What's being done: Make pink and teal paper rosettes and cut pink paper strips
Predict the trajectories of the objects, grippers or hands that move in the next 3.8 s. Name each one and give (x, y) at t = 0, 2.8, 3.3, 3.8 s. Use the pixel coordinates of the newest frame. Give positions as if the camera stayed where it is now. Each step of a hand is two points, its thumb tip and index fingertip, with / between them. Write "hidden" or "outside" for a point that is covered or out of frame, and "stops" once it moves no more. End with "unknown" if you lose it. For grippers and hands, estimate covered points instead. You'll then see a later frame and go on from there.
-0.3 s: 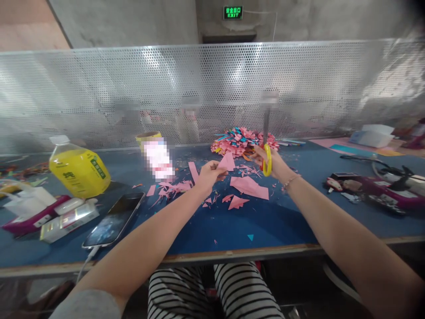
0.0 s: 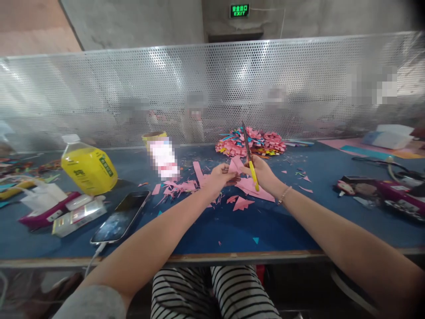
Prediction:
right hand: (237, 169)/(247, 165) (247, 167)/(252, 164) unknown

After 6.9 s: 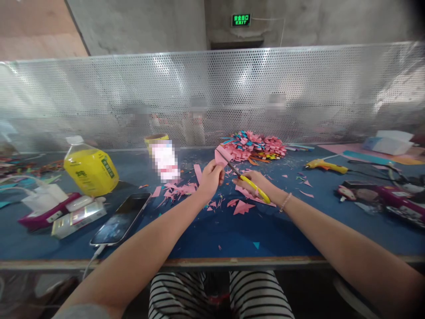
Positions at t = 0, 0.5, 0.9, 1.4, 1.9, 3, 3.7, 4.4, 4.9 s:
yellow-handled scissors: (242, 177) (242, 177) (242, 177) (242, 175) (242, 176) (249, 174) (231, 179) (235, 169) (215, 170)
folded pink paper piece: (222, 157) (223, 157) (223, 158) (227, 159) (226, 160) (214, 159) (158, 140) (203, 169) (201, 171)
left hand: (223, 163)/(220, 171) (222, 161)/(220, 171) (223, 161)/(220, 172) (229, 162)/(223, 172) (229, 163)/(224, 173) (215, 161)/(213, 175) (156, 140)/(162, 147) (199, 172)/(202, 172) (196, 174)/(199, 176)

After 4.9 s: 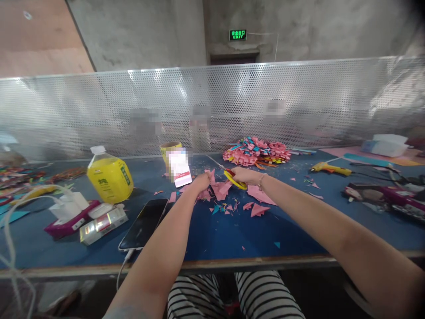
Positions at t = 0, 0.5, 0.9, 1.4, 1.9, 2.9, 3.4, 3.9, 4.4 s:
yellow-handled scissors: (228, 175) (254, 172) (256, 173) (260, 169) (260, 167) (267, 182) (271, 190) stops
folded pink paper piece: (211, 176) (223, 169) (229, 168) (239, 172) (243, 173) (237, 170) (241, 170) stops
left hand: (208, 178)/(211, 180) (223, 168)/(222, 175) (230, 170)/(231, 170) (240, 174)/(234, 174) (242, 178)/(239, 173) (237, 175)/(235, 172) (242, 174)/(238, 170) (243, 172)/(242, 169) (238, 175)/(242, 169)
right hand: (233, 184)/(230, 181) (243, 178)/(248, 176) (245, 176)/(248, 177) (245, 179)/(251, 176) (245, 177)/(252, 173) (246, 174)/(247, 173) (248, 174)/(251, 177) (247, 174)/(246, 171) (251, 170)/(249, 167)

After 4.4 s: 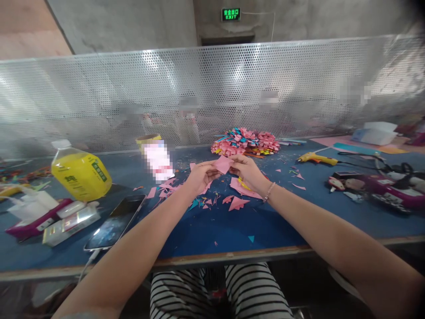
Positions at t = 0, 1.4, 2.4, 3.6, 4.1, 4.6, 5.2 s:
left hand: (217, 169)/(220, 163) (229, 172)/(223, 173) (229, 171)/(223, 174) (228, 171)/(226, 174) (229, 173)/(226, 173) (230, 174)/(226, 173) (224, 170)/(224, 173)

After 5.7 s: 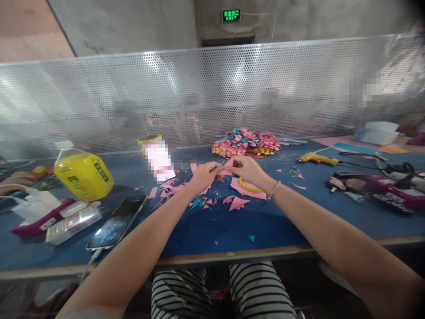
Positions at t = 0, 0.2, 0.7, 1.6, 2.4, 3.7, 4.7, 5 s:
left hand: (222, 169)/(223, 173) (221, 170)/(223, 174) (223, 170)/(221, 179) (222, 167)/(219, 174) (225, 173)/(225, 164) (224, 172)/(223, 167) stops
right hand: (226, 169)/(228, 171) (225, 170)/(229, 172) (226, 168)/(228, 171) (231, 156)/(230, 165) (224, 168)/(226, 166) stops

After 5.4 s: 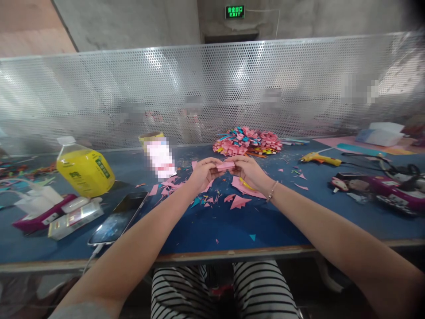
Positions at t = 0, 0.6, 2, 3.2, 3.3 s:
left hand: (218, 167)/(220, 164) (226, 168)/(220, 164) (229, 172)/(224, 170) (225, 169)/(221, 169) (225, 171)/(222, 171)
right hand: (233, 164)/(229, 162) (227, 164)/(226, 163) (229, 171)/(228, 173) (227, 166)/(231, 170) (227, 167)/(231, 171)

